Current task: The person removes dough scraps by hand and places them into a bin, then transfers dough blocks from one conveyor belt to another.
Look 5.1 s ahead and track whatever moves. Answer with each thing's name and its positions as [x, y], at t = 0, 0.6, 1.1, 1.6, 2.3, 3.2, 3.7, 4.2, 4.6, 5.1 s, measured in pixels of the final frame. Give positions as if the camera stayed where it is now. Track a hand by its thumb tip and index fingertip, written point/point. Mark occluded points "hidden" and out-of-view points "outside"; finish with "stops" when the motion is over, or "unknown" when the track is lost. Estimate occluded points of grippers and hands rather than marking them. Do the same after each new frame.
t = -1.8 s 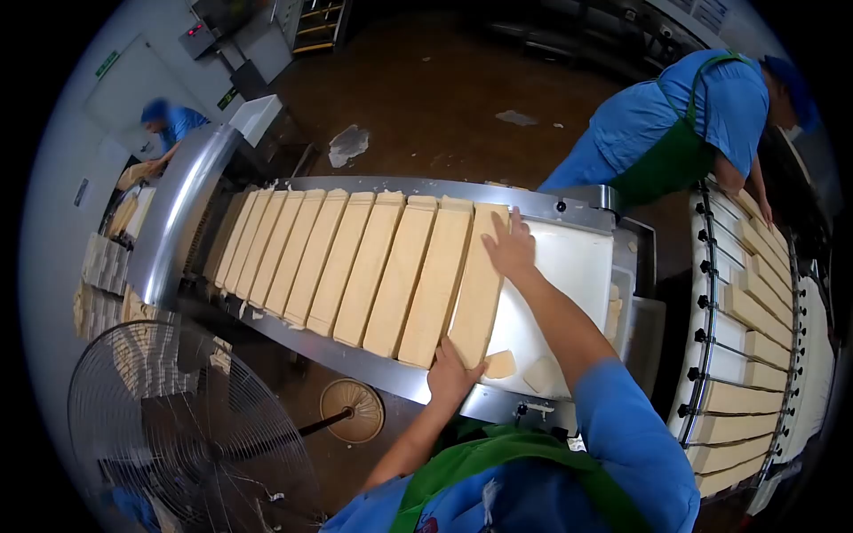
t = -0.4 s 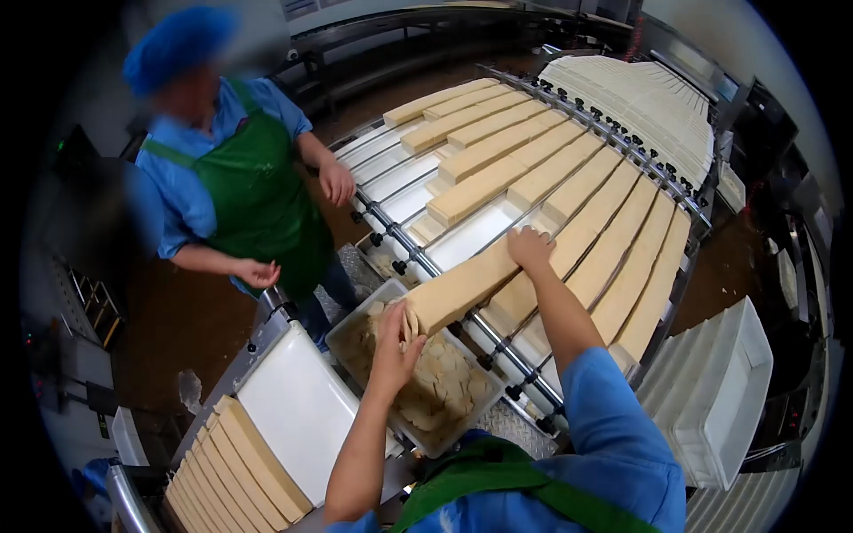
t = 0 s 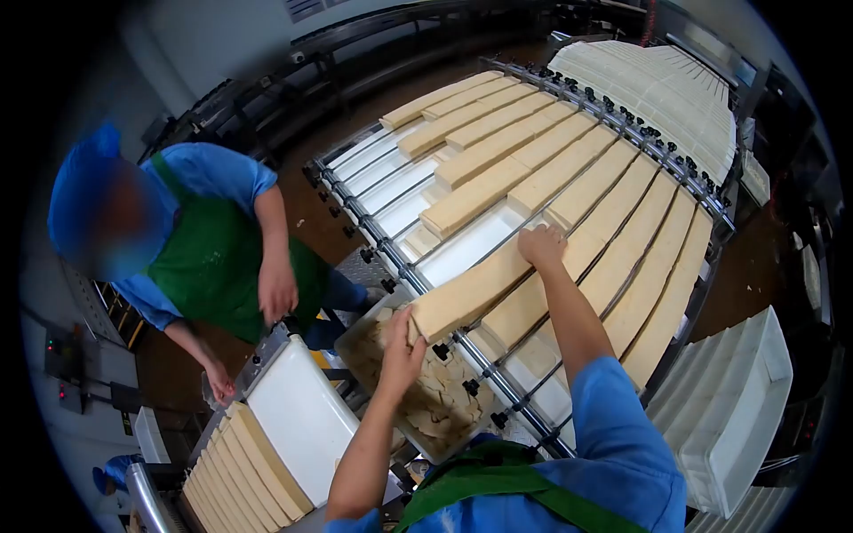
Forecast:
long dough block: [473, 289] [533, 240] [555, 241] stops
long dough block: [256, 473] [256, 473] [256, 473] [265, 463] [260, 459] [358, 347] [458, 248] [534, 230] [506, 236] [506, 236]
dough scrap: [413, 328] [408, 338] [347, 467] hidden hidden hidden hidden hidden hidden hidden
dough scrap: hidden hidden hidden hidden hidden hidden [397, 284] [401, 294] [368, 381] hidden
flat dough scrap: hidden hidden hidden [358, 462] [358, 462] [358, 462] [358, 462] [358, 462] [358, 462] [378, 433]
left hand: [420, 339]/[410, 307] [411, 352]/[398, 327] [334, 468]/[327, 461] [300, 505]/[281, 512] [303, 496]/[279, 501] [335, 407]/[302, 385] [405, 300]/[395, 271] [399, 307]/[386, 287] [382, 392]/[360, 377] [365, 464]/[342, 469]
right hand: [526, 232]/[543, 228] [458, 315]/[442, 289] [396, 373]/[381, 357] [285, 467]/[278, 465] [229, 435]/[226, 412] [384, 292]/[424, 272] [488, 224]/[508, 211] [421, 279]/[416, 271] [414, 295]/[408, 279] [413, 335]/[409, 320]

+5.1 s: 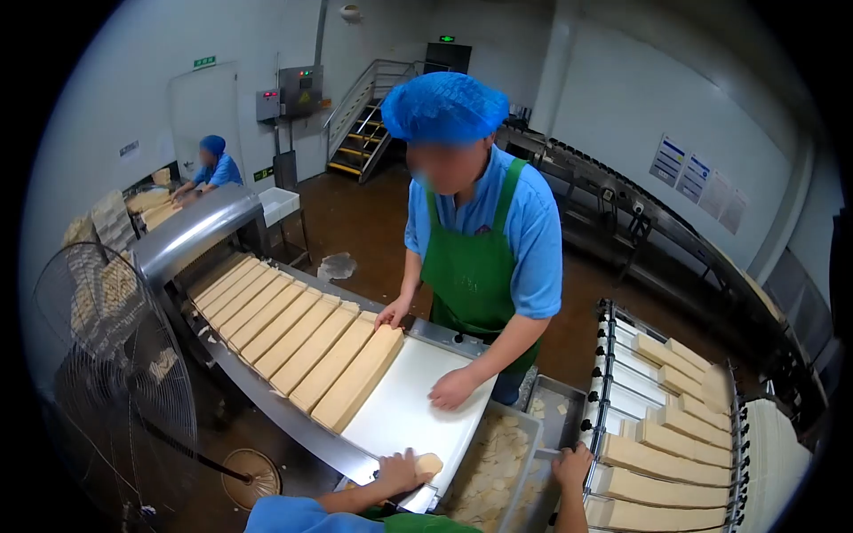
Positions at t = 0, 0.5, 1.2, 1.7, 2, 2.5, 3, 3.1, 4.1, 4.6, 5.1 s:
long dough block: [333, 362] [333, 362] [346, 366] [357, 368] [361, 370] [368, 382] [470, 433] [491, 450] outside outside outside
left hand: [428, 475]/[404, 454] [443, 483]/[459, 471] [321, 416]/[311, 406] [332, 414]/[309, 391] [337, 413]/[314, 386] [341, 416]/[324, 387] [416, 437]/[420, 407] [433, 447]/[442, 417] outside outside outside
right hand: [555, 461]/[564, 451] [558, 460]/[563, 454] [555, 451]/[561, 449] [459, 416]/[472, 399] [384, 352]/[403, 338] [376, 336]/[401, 329] [511, 419]/[542, 433] [539, 443]/[566, 460] outside outside outside

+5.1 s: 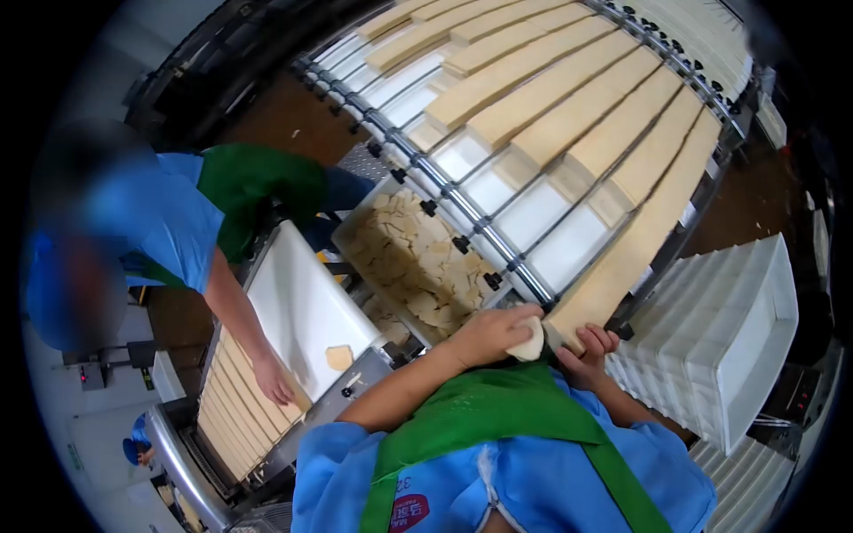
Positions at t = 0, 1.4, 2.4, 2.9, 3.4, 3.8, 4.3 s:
long dough block: [616, 273] [618, 273] hidden hidden [630, 240] stops
left hand: [521, 339]/[523, 334] [389, 244]/[380, 241] [472, 273]/[459, 263] [450, 297]/[444, 289] [454, 291]/[451, 285] [417, 291]/[413, 279] [413, 317]/[412, 303]
right hand: [560, 351]/[560, 350] [568, 327]/[601, 300] [549, 301]/[569, 279] [554, 301]/[571, 280] [558, 300]/[574, 279] [576, 327]/[593, 312] [559, 330]/[551, 317]

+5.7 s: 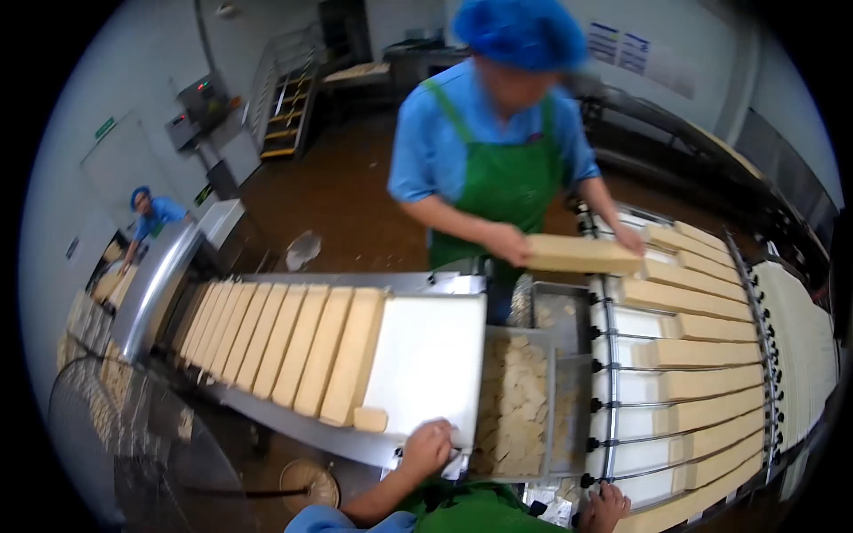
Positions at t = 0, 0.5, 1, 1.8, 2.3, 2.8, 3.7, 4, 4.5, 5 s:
long dough block: [355, 354] [358, 353] [361, 352] [432, 367] [598, 474] [631, 493] [694, 474] stops
long dough block: [300, 345] [300, 345] [300, 345] [300, 345] [300, 345] [300, 345] [300, 345] [300, 345] [350, 350] [357, 355]
left hand: [446, 440]/[448, 430] [362, 421]/[330, 406] [366, 412]/[334, 397] [401, 411]/[379, 384] [540, 489]/[565, 456] [583, 519]/[612, 491] [540, 433]/[545, 406] [385, 407]/[353, 394] [348, 411]/[319, 396] [356, 411]/[325, 393]
right hand: [589, 505]/[592, 491] [463, 421]/[460, 411] [371, 321]/[384, 299] [455, 332]/[493, 328] [655, 460]/[664, 474] [681, 466]/[685, 472] [621, 473]/[643, 454] [585, 449]/[596, 432] [418, 382]/[417, 370] [345, 306]/[358, 286]

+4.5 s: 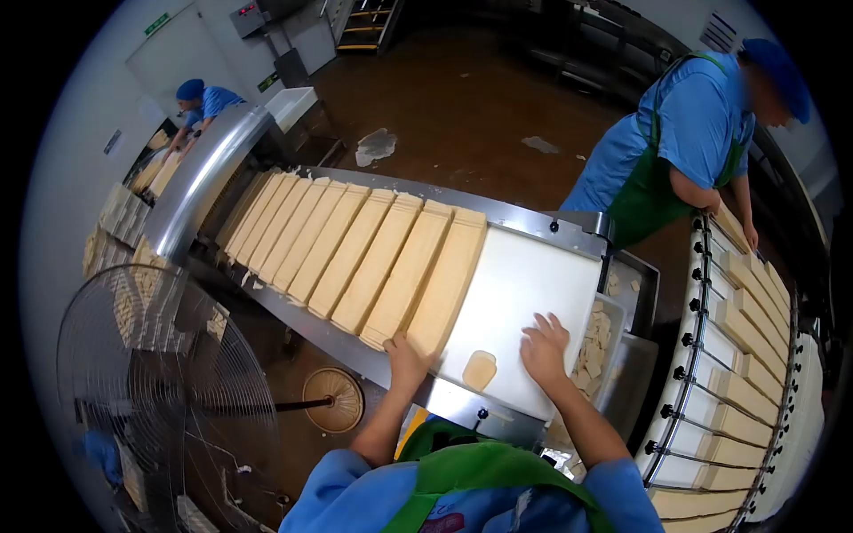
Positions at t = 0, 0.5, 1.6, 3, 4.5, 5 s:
long dough block: [448, 284] [454, 292] [654, 462] [695, 475] [702, 479] [702, 479]
long dough block: [378, 264] [378, 264] [378, 264] [378, 264] [438, 285] [493, 308]
left hand: [433, 355]/[403, 333] [443, 358]/[409, 330] [632, 474]/[662, 449] [649, 448]/[673, 429] [435, 344]/[395, 320] [457, 360]/[437, 320]
right hand: [525, 343]/[528, 329] [454, 233]/[473, 212] [699, 468]/[693, 478] [660, 467]/[685, 455] [442, 231]/[459, 212] [524, 266]/[556, 258]

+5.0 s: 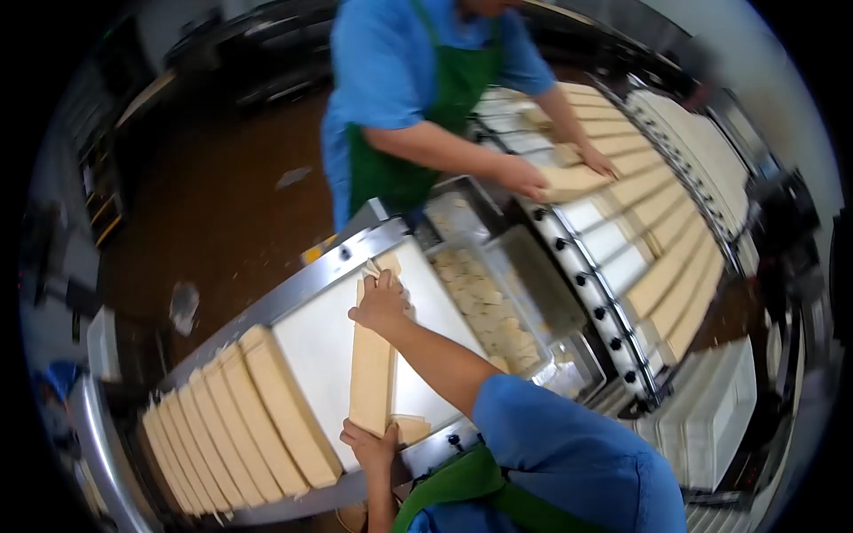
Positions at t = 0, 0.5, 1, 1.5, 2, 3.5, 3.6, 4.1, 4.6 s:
long dough block: [372, 360] [613, 287] [666, 268] [687, 253] [697, 251] [679, 258] [679, 256] [674, 257] [675, 248]
left hand: [391, 428]/[346, 420] [517, 347]/[500, 316] [608, 309]/[601, 273] [615, 293]/[610, 266] [532, 329]/[522, 306] [510, 378]/[494, 353] [511, 373]/[502, 349] [534, 376]/[540, 354] [536, 354]/[545, 340]
right hand: [354, 315]/[371, 280] [592, 257]/[612, 253] [642, 244]/[641, 252] [639, 254]/[645, 242] [617, 287]/[617, 277] [610, 278]/[610, 270] [610, 277]/[610, 270] [610, 279]/[611, 270] [606, 284]/[611, 273]

